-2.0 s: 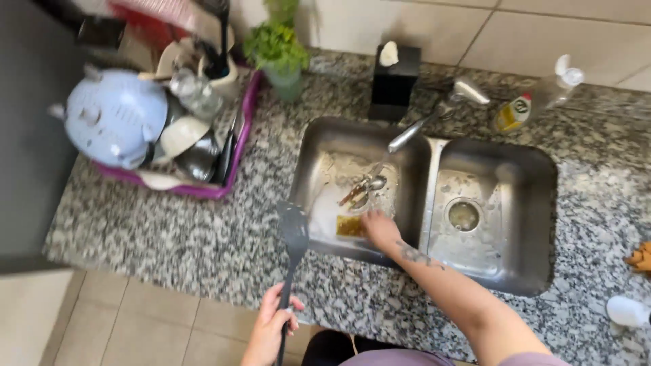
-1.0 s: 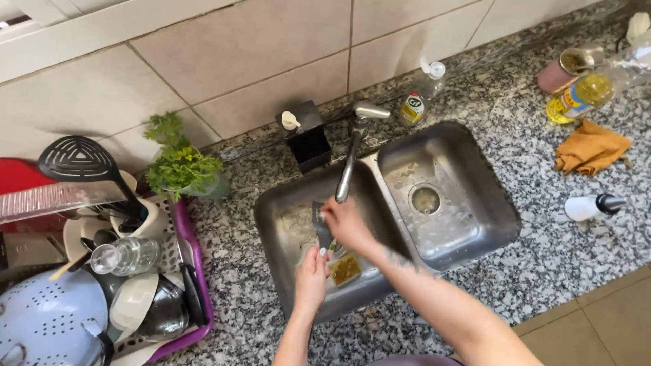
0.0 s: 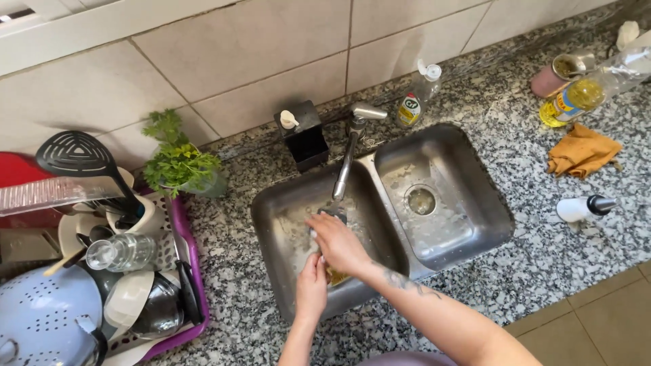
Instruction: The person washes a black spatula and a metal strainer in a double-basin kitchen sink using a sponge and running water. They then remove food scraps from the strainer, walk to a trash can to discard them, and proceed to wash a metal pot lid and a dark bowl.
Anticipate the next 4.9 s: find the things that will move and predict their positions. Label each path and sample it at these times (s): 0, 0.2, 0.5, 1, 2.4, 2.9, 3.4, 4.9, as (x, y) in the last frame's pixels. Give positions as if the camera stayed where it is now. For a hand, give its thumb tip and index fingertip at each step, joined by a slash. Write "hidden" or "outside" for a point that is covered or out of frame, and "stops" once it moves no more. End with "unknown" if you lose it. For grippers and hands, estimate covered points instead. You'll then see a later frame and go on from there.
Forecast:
steel wool scrubber: (328, 215) (332, 210) (338, 204) (348, 194) (319, 199) (317, 212) (339, 210) hidden
left hand: (321, 260)/(328, 264) (325, 260)/(328, 266) (323, 258)/(327, 270) (324, 260)/(328, 259) (320, 257)/(320, 266) (314, 266)/(317, 278) (321, 257)/(325, 270) (326, 249)/(330, 241)
right hand: (314, 235)/(305, 219) (315, 202)/(324, 217) (328, 181)/(325, 195) (339, 200)/(345, 189) (320, 205)/(317, 193) (315, 221)/(317, 209) (339, 199)/(342, 209) (324, 223)/(322, 224)

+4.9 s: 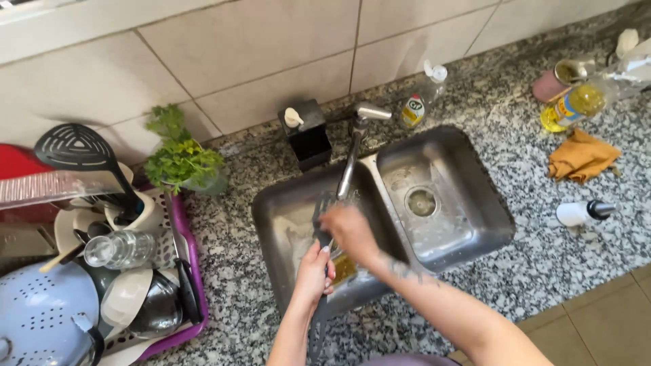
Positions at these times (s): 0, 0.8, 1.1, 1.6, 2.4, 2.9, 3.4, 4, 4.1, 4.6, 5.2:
black slotted spatula: (324, 247) (326, 260) (319, 253) (325, 258) (323, 246) (331, 257) (330, 266) (337, 250) (323, 236) (329, 243) (331, 251)
steel wool scrubber: hidden (317, 243) hidden hidden (318, 238) (328, 224) (336, 212) (352, 215) (369, 212) (321, 217) (328, 226)
left hand: (327, 249)/(331, 242) (326, 255)/(334, 249) (320, 252)/(329, 246) (327, 258)/(332, 258) (323, 250)/(328, 254) (329, 259)/(333, 265) (328, 271)/(332, 262) (337, 241)/(343, 249) (320, 232)/(330, 237) (320, 229)/(328, 226) (300, 215)/(335, 217)
right hand: (325, 223)/(323, 224) (322, 241)/(317, 239) (328, 241)/(323, 236) (352, 203)/(347, 199) (319, 239)/(311, 231) (333, 200)/(335, 204) (326, 215)/(327, 214) (343, 199)/(342, 207) (368, 196)/(364, 206) (325, 216)/(324, 215) (331, 231)/(331, 229)

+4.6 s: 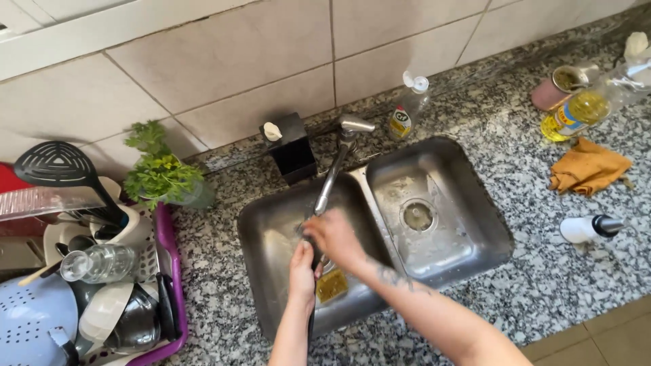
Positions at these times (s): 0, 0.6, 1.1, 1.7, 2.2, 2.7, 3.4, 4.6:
black slotted spatula: (315, 259) (313, 268) (314, 267) (320, 264) (306, 260) (309, 225) (282, 239) (342, 239)
steel wool scrubber: (304, 232) (309, 242) hidden hidden hidden hidden hidden (336, 222)
left hand: (306, 244)/(315, 241) (282, 230)/(319, 232) (286, 233)/(322, 232) (307, 236)/(325, 245) (309, 243)/(308, 234) (299, 221)/(286, 209) (236, 230)/(237, 259) (304, 204)/(303, 202)
right hand: (308, 231)/(307, 230) (312, 247)/(312, 245) (315, 240)/(320, 238) (315, 215)/(323, 212) (297, 202)/(306, 210) (303, 228)/(301, 221) (278, 224)/(293, 233) (365, 247)/(375, 242)

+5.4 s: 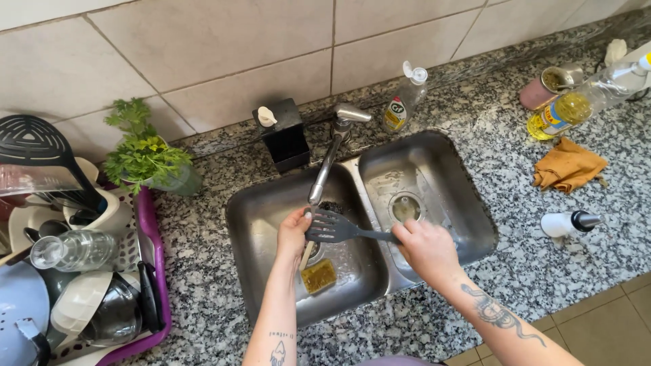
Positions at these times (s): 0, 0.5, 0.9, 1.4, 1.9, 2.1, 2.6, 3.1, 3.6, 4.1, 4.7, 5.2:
black slotted spatula: (364, 234) (373, 235) (329, 227) (317, 217) (320, 214) (291, 219) (291, 209) (335, 221) (334, 223) (291, 213) (309, 215) (346, 219)
left hand: (309, 215)/(308, 207) (318, 217)/(317, 201) (295, 213)/(295, 201) (273, 204)/(278, 201) (262, 207)/(268, 208) (220, 211)/(229, 211) (238, 232)/(241, 216) (327, 212)/(322, 196) (281, 198)/(279, 203) (223, 195)/(218, 202) (247, 200)/(235, 198) (316, 219)/(317, 217)
right hand: (400, 244)/(397, 231) (399, 239)/(398, 238) (352, 229)/(352, 227) (284, 205)/(296, 217) (322, 215)/(324, 221) (320, 219)/(320, 224) (311, 209)/(319, 213) (335, 227)/(336, 221) (339, 221)/(341, 222) (289, 210)/(298, 220) (309, 219)/(313, 218) (348, 228)/(358, 229)

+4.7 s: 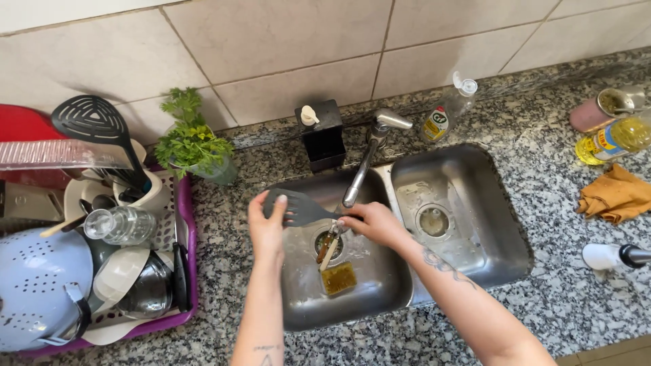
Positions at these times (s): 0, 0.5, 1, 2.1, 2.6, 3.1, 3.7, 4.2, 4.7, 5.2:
black slotted spatula: (338, 217) (375, 224) (364, 252) (157, 247) (165, 231) stops
yellow sponge: (339, 278) (339, 278) (339, 278) (339, 278) (339, 278) (339, 300) (360, 293) (365, 295) (366, 291) (375, 290)
bunch of cutlery: (329, 248) (329, 248) (329, 248) (329, 248) (329, 248) (329, 248) (312, 209) (305, 214) stops
metal sink strainer: (329, 245) (329, 245) (329, 245) (329, 245) (329, 245) (329, 245) (329, 245) (329, 245) (329, 243) (324, 261)
left hand: (280, 196)/(267, 194) (344, 221)/(344, 219) (312, 254)/(321, 255) (157, 320)/(135, 293) (180, 290)/(174, 273) (312, 265)/(310, 255) (294, 218)/(296, 216) (322, 264)/(317, 264) (327, 249)/(323, 245) (317, 271)/(316, 263)
right hand: (339, 220)/(343, 220) (377, 233)/(388, 236) (376, 268)/(378, 260) (128, 269)/(152, 238) (281, 274)/(285, 270) (345, 306)/(339, 294) (365, 297)/(359, 289) (370, 294)/(368, 291) (372, 299)/(368, 289) (329, 252)/(317, 253)

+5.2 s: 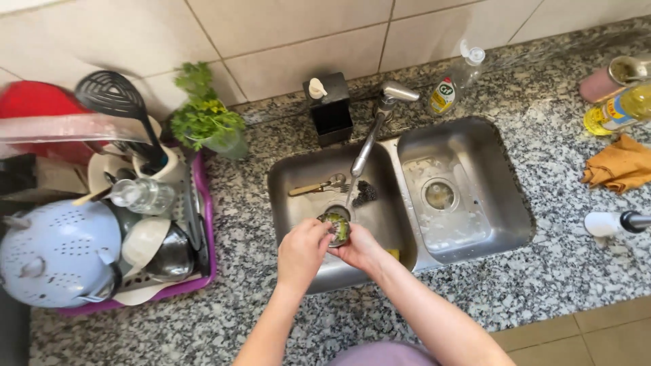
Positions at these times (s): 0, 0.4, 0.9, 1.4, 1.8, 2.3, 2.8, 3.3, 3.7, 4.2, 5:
metal sink strainer: (335, 229) (302, 241) (313, 239) (352, 192) (364, 232) stops
left hand: (329, 235)/(328, 228) (289, 211)/(316, 192) (307, 214)/(319, 197) (281, 247)/(293, 237) (289, 245)/(298, 243) (285, 239)/(294, 242) (293, 239)/(302, 241) (327, 238)/(333, 239) (331, 265)/(338, 264) (355, 256)/(362, 255) (372, 246)/(380, 246)
right hand: (339, 221)/(328, 223) (298, 238)/(293, 234) (314, 244)/(310, 238) (361, 186)/(358, 193) (378, 233)/(368, 227) (315, 247)/(311, 242) (312, 238)/(314, 236) (354, 245)/(349, 234) (445, 202)/(437, 195) (429, 203)/(430, 202) (450, 199)/(449, 195)

